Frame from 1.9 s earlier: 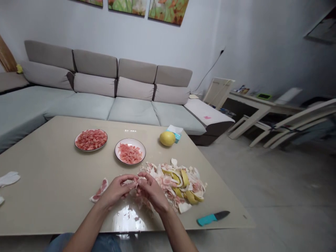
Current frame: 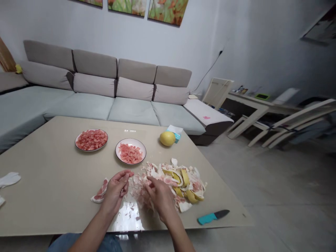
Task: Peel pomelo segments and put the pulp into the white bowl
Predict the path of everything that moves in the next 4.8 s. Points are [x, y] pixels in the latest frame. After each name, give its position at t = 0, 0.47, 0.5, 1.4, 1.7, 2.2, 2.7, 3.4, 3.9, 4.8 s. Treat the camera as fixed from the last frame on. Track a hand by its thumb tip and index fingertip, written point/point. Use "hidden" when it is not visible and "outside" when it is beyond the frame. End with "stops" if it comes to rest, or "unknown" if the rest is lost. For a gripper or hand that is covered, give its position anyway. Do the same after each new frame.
pink pomelo segment piece: [129, 175] [131, 174] [130, 175] [129, 179] [134, 181] [136, 183] [136, 181] [138, 182] [138, 185] [136, 184]
left hand: [130, 174]/[131, 172] [130, 174]/[132, 172] [129, 174]/[130, 172] [129, 175]/[133, 172] [133, 180]/[138, 171] [137, 187]/[138, 172] [138, 186]/[137, 173] [139, 186]/[137, 175] [138, 187]/[139, 177] [138, 183]/[141, 177]
right hand: [148, 182]/[144, 180] [136, 172]/[133, 172] [137, 168]/[134, 167] [132, 186]/[130, 177] [135, 187]/[134, 180] [141, 192]/[137, 182] [141, 189]/[138, 185] [144, 188]/[141, 191] stops

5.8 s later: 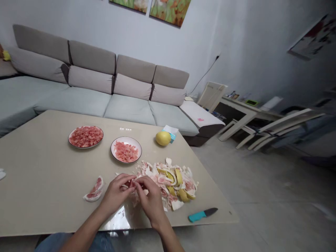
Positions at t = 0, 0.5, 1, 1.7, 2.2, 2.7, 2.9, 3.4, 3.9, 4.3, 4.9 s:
pink pomelo segment piece: [132, 183] [134, 183] [127, 177] [135, 186] [144, 185] [142, 195] [143, 189] [135, 190] [134, 186] stops
left hand: [134, 186]/[137, 177] [134, 185]/[136, 177] [126, 177]/[130, 171] [136, 188]/[136, 184] [116, 167]/[132, 171] [128, 145]/[127, 143] [129, 166]/[128, 161] [137, 192]/[136, 188] [134, 187]/[132, 182] [132, 187]/[131, 182] [136, 193]/[137, 184]
right hand: [137, 183]/[134, 185] [141, 181]/[141, 188] [159, 181]/[158, 180] [138, 189]/[137, 182] [147, 183]/[144, 183] [147, 194]/[143, 195] [146, 190]/[142, 192] [138, 190]/[136, 190] [138, 186]/[136, 184] [141, 185]/[139, 183] [140, 183]/[136, 192]

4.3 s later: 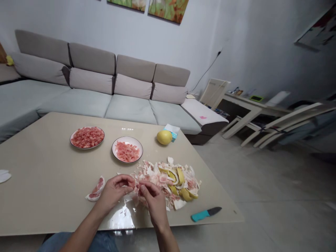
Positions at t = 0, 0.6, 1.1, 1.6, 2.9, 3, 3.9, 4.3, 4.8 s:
pink pomelo segment piece: [136, 185] [137, 187] [134, 187] [134, 188] [147, 184] [148, 184] [136, 187] stops
left hand: [133, 187]/[132, 181] [137, 193]/[138, 183] [135, 190]/[134, 186] [135, 190]/[136, 186] [131, 150]/[131, 149] [132, 155]/[132, 156] [134, 189]/[137, 193] [134, 190]/[136, 194] [136, 182]/[138, 192]
right hand: [142, 185]/[140, 183] [141, 183]/[137, 191] [136, 191]/[134, 187] [137, 189]/[135, 190] [147, 183]/[144, 187] [148, 183]/[145, 187] [139, 190]/[137, 189] [139, 189]/[138, 190] [143, 190]/[142, 188]

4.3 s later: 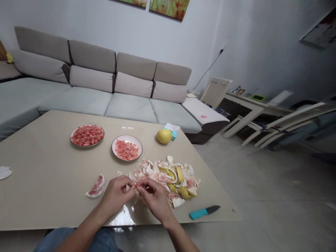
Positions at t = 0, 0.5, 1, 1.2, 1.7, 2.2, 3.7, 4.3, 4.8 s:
pink pomelo segment piece: [134, 186] [136, 184] [137, 186] [136, 188] [136, 186] [134, 187] [129, 185] [127, 178] [130, 177]
left hand: [133, 188]/[135, 191] [135, 180]/[137, 190] [137, 186]/[138, 187] [136, 187]/[137, 189] [134, 187]/[137, 188] [133, 187]/[135, 188] [134, 184]/[131, 188] [130, 178]/[131, 182] [131, 179]/[136, 178]
right hand: [138, 187]/[137, 188] [142, 187]/[141, 186] [140, 189]/[137, 185] [139, 190]/[138, 187] [137, 191]/[136, 183] [139, 187]/[135, 190] [140, 189]/[141, 193] [133, 149]/[133, 147] [134, 139]/[134, 137]

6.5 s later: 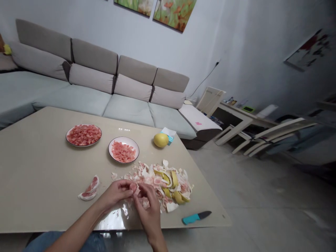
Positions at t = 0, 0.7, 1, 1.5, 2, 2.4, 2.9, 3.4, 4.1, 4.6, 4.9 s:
left hand: [135, 192]/[136, 186] [136, 197]/[136, 190] [135, 193]/[134, 186] [135, 191]/[135, 185] [135, 187]/[135, 186] [133, 184]/[136, 186] [129, 179]/[131, 181] [135, 187]/[133, 186] [134, 191]/[133, 188] [134, 186]/[133, 186] [132, 186]/[132, 186]
right hand: [136, 194]/[137, 184] [135, 195]/[135, 194] [136, 191]/[137, 190] [137, 189]/[137, 185] [136, 192]/[135, 187] [137, 188]/[135, 186] [139, 189]/[139, 182] [136, 189]/[136, 183] [133, 190]/[131, 189] [137, 188]/[135, 187] [139, 188]/[137, 186]

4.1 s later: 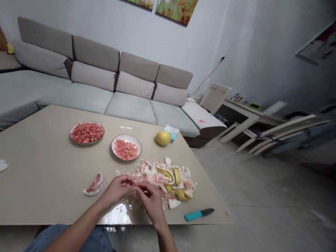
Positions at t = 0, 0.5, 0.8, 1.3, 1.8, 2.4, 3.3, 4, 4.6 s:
left hand: [138, 188]/[136, 185] [137, 183]/[137, 183] [135, 183]/[135, 183] [137, 185]/[139, 184] [136, 184]/[136, 185] [136, 185]/[137, 186] [136, 184]/[135, 189] [134, 184]/[132, 187] [130, 178]/[127, 182]
right hand: [137, 187]/[134, 186] [141, 185]/[138, 184] [142, 185]/[140, 183] [138, 183]/[137, 183] [140, 188]/[134, 185] [141, 186]/[138, 188] [139, 189]/[138, 192] [138, 183]/[140, 190] [143, 184]/[143, 188]

